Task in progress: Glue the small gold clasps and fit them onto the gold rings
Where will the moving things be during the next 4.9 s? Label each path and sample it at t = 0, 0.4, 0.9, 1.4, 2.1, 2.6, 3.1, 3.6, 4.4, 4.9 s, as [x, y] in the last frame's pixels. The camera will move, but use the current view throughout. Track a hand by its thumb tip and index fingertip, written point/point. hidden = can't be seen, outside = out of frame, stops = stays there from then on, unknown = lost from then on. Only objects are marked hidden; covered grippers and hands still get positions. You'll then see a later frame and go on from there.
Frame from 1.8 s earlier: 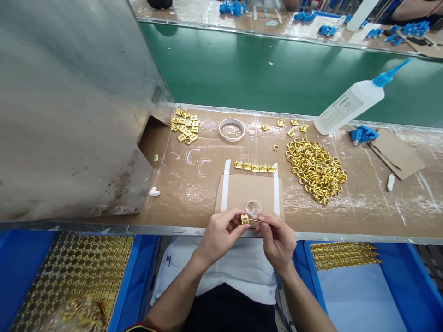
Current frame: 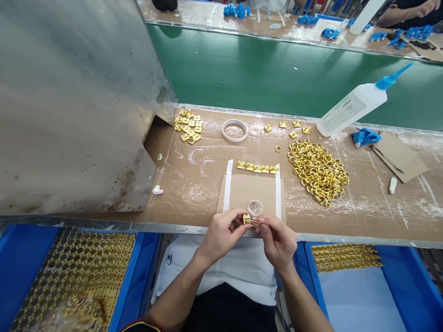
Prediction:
square gold clasp: [247, 219] [247, 219] [239, 216] [235, 223] [206, 254] [186, 242] [194, 237] [204, 234] [151, 258] [1, 318]
gold ring: hidden hidden hidden hidden hidden hidden [295, 156] [292, 219] hidden hidden
thin glue applicator stick: [257, 221] [256, 221] [265, 207] [257, 208] stops
left hand: [250, 223]/[252, 217] [250, 224]/[252, 218] [244, 222]/[244, 209] [241, 229]/[238, 220] [214, 261]/[204, 251] [186, 247]/[194, 228] [191, 242]/[200, 222] [202, 241]/[209, 220] [138, 267]/[164, 241] outside/[31, 287]
right hand: [263, 225]/[256, 222] [262, 224]/[257, 222] [275, 208]/[269, 206] [275, 210]/[274, 197] [284, 152]/[277, 149] [271, 148]/[269, 148] [288, 155]/[290, 160] [290, 218]/[279, 211] [238, 217]/[239, 201] outside

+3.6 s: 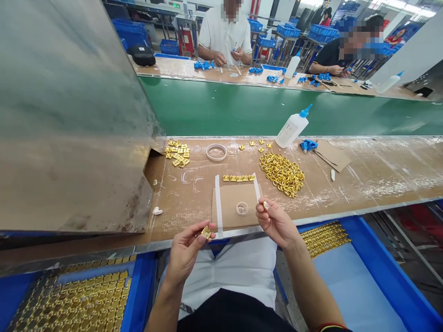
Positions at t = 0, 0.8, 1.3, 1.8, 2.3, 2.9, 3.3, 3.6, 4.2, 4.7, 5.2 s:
square gold clasp: [206, 232] [165, 262] outside outside outside [190, 267] [197, 249] [204, 255] [216, 250] [217, 239] [217, 236]
gold ring: [265, 205] hidden hidden hidden outside [205, 267] [215, 247] [223, 249] [229, 248] [223, 236] [222, 234]
left hand: [206, 236]/[208, 222] [158, 267]/[173, 248] outside/[41, 326] outside outside/[105, 312] [183, 276]/[195, 253] [193, 255]/[204, 238] [200, 259]/[210, 242] [216, 257]/[220, 241] [218, 244]/[221, 231] [221, 241]/[221, 229]
right hand: [263, 203]/[257, 203] [229, 208]/[228, 199] outside outside outside/[100, 327] [202, 270]/[202, 249] [212, 245]/[215, 241] [224, 248]/[227, 245] [231, 248]/[223, 249] [226, 236]/[221, 233] [223, 233]/[219, 236]

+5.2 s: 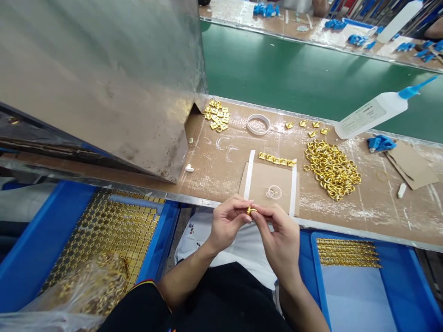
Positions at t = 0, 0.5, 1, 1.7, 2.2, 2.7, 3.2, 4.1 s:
square gold clasp: [249, 211] [243, 210] [239, 207] [235, 203] [237, 199] [232, 199] [226, 201] [230, 202]
gold ring: [253, 211] [247, 210] [242, 208] [239, 204] [242, 198] [236, 199] [230, 200] [234, 201]
left hand: [253, 218]/[254, 207] [243, 211]/[244, 206] [237, 206]/[242, 209] [238, 200]/[236, 210] [241, 195]/[240, 203] [237, 191]/[235, 200] [227, 197]/[230, 201] [236, 194]/[233, 200]
right hand: [254, 211]/[250, 212] [249, 209]/[244, 207] [250, 208]/[239, 199] [246, 209]/[242, 192] [246, 206]/[244, 197] [244, 202]/[237, 201] [237, 202]/[231, 203] [240, 204]/[236, 200]

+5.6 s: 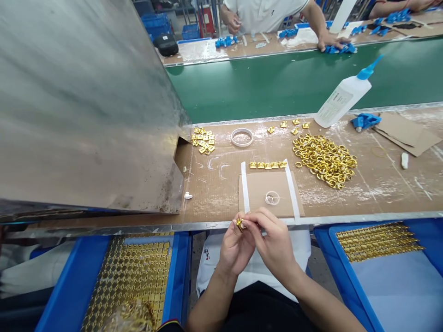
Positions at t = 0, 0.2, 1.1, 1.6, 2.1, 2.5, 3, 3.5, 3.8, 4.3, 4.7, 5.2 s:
square gold clasp: [239, 223] [232, 222] [227, 220] [230, 226] [235, 229] [229, 225] [231, 230] [239, 245] [241, 247] [397, 267] [373, 273] [344, 272]
gold ring: [242, 224] [236, 222] [232, 219] [234, 226] [238, 229] [233, 224] [236, 230] [243, 241] [246, 244] [405, 273] [377, 277] [347, 276]
left hand: [243, 221]/[242, 226] [238, 218]/[233, 224] [236, 214]/[229, 219] [235, 221]/[234, 229] [239, 226]/[237, 231] [238, 219]/[237, 222] [231, 228]/[236, 235] [238, 256]/[239, 241] [231, 257]/[231, 241] [261, 248]/[264, 251] [279, 245]/[283, 250] [294, 248]/[293, 250]
right hand: [245, 218]/[239, 225] [241, 219]/[235, 222] [239, 219]/[233, 225] [237, 220]/[234, 229] [240, 223]/[237, 233] [237, 224]/[232, 222] [235, 237]/[232, 218] [242, 253]/[237, 224] [243, 256]/[240, 225] [389, 264]/[396, 258] [372, 273]/[375, 264] [345, 280]/[343, 269]

